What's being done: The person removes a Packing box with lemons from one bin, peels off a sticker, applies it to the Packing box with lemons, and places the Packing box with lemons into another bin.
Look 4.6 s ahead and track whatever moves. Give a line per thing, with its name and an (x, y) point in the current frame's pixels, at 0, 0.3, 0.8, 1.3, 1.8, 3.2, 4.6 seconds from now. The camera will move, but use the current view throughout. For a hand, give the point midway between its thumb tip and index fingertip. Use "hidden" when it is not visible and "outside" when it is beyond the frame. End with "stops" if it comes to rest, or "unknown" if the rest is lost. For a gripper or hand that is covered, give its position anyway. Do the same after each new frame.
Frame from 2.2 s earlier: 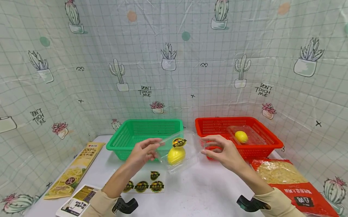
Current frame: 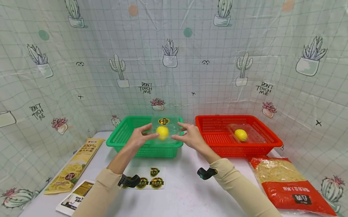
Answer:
clear plastic box with lemon: (165, 130) (165, 128) (164, 130) (165, 132) (164, 134) stops
left hand: (157, 128) (157, 128) (157, 131) (156, 133) (157, 137) (165, 130) (208, 137)
right hand: (176, 129) (175, 129) (174, 131) (173, 133) (172, 137) (175, 137) (230, 137)

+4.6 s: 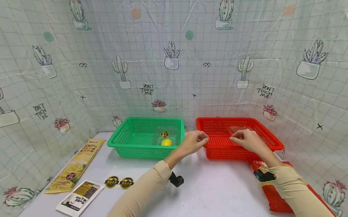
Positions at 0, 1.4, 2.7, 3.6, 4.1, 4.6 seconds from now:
clear plastic box with lemon: (243, 132) (244, 137) (222, 137) (223, 137) (225, 133) (229, 131)
left hand: (209, 139) (219, 140) (224, 143) (224, 139) (223, 132) (222, 126)
right hand: (231, 139) (250, 138) (232, 139) (232, 139) (234, 134) (237, 129)

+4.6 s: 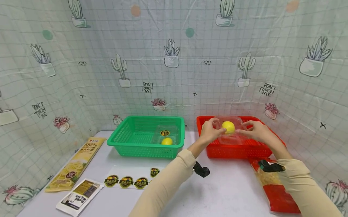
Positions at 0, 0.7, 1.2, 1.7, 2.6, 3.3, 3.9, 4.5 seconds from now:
clear plastic box with lemon: (229, 130) (228, 129) (227, 133) (225, 140) (214, 144) (205, 147) (200, 153) (195, 162)
left hand: (223, 125) (218, 121) (214, 126) (210, 132) (197, 138) (186, 138) (180, 141) (177, 149)
right hand: (238, 128) (238, 124) (237, 123) (235, 125) (226, 133) (222, 137) (219, 145) (214, 152)

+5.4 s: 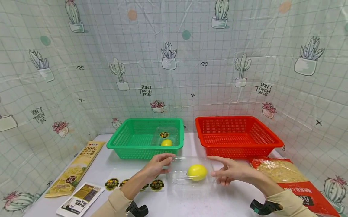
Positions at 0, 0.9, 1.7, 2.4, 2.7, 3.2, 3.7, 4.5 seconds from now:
black and gold sticker: (155, 174) (155, 174) (155, 174) (155, 174) (155, 174) (155, 174) (154, 174) (158, 166)
left hand: (175, 156) (175, 158) (171, 158) (156, 166) (156, 171) (154, 173) (153, 172) (159, 165)

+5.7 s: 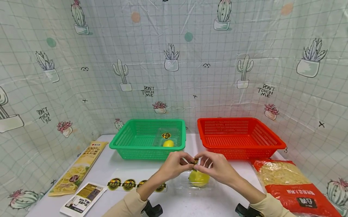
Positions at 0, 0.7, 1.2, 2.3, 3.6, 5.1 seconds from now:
black and gold sticker: (195, 162) (195, 162) (195, 164) (192, 169) stops

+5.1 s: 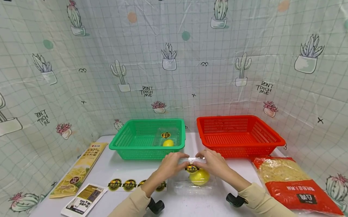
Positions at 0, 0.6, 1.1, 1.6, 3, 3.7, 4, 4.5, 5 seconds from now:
left hand: (191, 159) (190, 162) (190, 161) (191, 160) (190, 163) (179, 160) stops
right hand: (196, 160) (196, 162) (196, 162) (195, 161) (196, 163) (206, 170) (209, 171) stops

